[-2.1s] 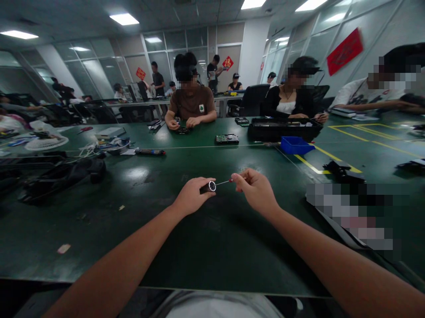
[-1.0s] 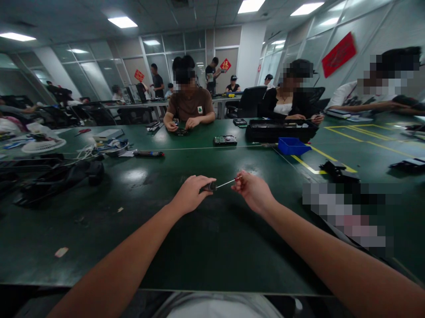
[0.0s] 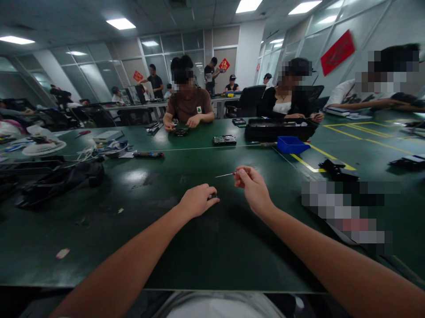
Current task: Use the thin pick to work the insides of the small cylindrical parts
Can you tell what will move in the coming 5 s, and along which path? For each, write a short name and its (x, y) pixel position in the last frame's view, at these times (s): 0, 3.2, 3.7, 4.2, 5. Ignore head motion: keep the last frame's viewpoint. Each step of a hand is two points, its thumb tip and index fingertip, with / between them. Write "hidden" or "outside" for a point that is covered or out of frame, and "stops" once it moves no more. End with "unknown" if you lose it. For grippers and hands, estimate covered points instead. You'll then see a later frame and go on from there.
thin metal pick with red handle: (228, 174) (226, 178) (223, 192) (227, 192) (226, 182)
small black cylinder with silver rim: hidden hidden (100, 183) (199, 184) (207, 190)
right hand: (239, 169)/(236, 170) (235, 171)/(232, 174) (228, 175)/(229, 184) (233, 176)/(231, 182) (234, 172)/(231, 176)

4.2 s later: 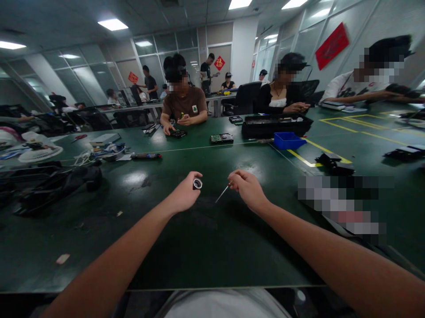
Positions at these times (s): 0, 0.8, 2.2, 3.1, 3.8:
thin metal pick with red handle: (224, 191) (223, 181) (222, 183) (218, 184) (223, 180)
small black cylinder with silver rim: (197, 184) (204, 189) (203, 187) stops
left hand: (198, 191)/(201, 177) (208, 194)/(212, 183) (207, 192)/(210, 179) stops
right hand: (229, 175)/(228, 181) (230, 171)/(228, 174) (227, 171)/(233, 189) (226, 177)/(222, 178) (234, 168)/(233, 174)

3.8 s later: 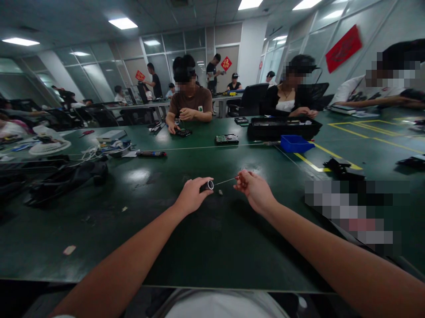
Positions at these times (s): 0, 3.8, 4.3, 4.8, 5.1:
thin metal pick with red handle: (228, 180) (231, 176) (230, 178) (229, 181) (228, 193)
small black cylinder with silver rim: hidden hidden hidden (77, 181) (158, 167)
right hand: (240, 169)/(239, 174) (242, 168)/(237, 172) (241, 169)/(236, 172) (239, 169)/(235, 175) (233, 173)/(233, 184)

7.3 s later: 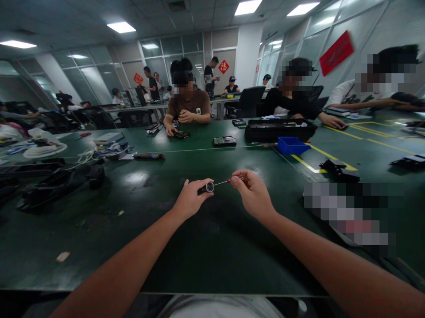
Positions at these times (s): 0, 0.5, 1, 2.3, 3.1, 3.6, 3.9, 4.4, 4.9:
right hand: (233, 178)/(231, 177) (239, 169)/(237, 174) (231, 177)/(233, 183) (233, 177)/(232, 177) (237, 172)/(234, 176) (233, 179)/(231, 184) (235, 178)/(230, 181) (240, 168)/(237, 176) (241, 170)/(236, 174)

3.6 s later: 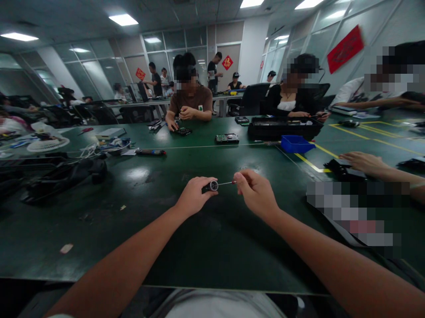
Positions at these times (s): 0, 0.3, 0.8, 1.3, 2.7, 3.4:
thin metal pick with red handle: (229, 183) (229, 183) (231, 179) stops
small black cylinder with silver rim: (211, 186) (210, 186) (210, 183) (211, 186) (202, 183) (203, 189)
left hand: (216, 192)/(218, 180) (216, 191)/(217, 180) (215, 189)/(218, 177) (215, 191)/(218, 180) (212, 187)/(210, 180) (212, 194)/(211, 191)
right hand: (236, 176)/(234, 182) (238, 175)/(233, 178) (244, 165)/(240, 173) (245, 167)/(239, 171) (242, 169)/(238, 171) (240, 171)/(236, 173)

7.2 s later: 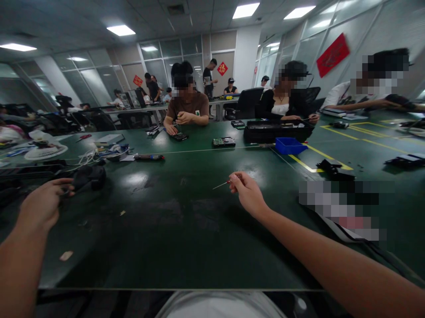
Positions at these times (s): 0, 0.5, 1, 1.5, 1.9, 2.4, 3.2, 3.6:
thin metal pick with red handle: (224, 184) (221, 189) (222, 188) (222, 181) (223, 180) (219, 173) (219, 177) (220, 180)
small black cylinder with silver rim: (66, 188) (190, 179) (204, 187) (204, 186) stops
left hand: (80, 189)/(85, 181) (195, 184)/(195, 172) (207, 192)/(211, 181) (208, 191)/(210, 180) (209, 192)/(212, 180) (208, 190)/(210, 178) stops
right hand: (232, 175)/(229, 180) (226, 181)/(225, 184) (227, 181)/(225, 182) (232, 177)/(229, 176) (230, 175)/(229, 178) (224, 167)/(224, 172) (226, 176)/(224, 175) (226, 173)/(230, 183)

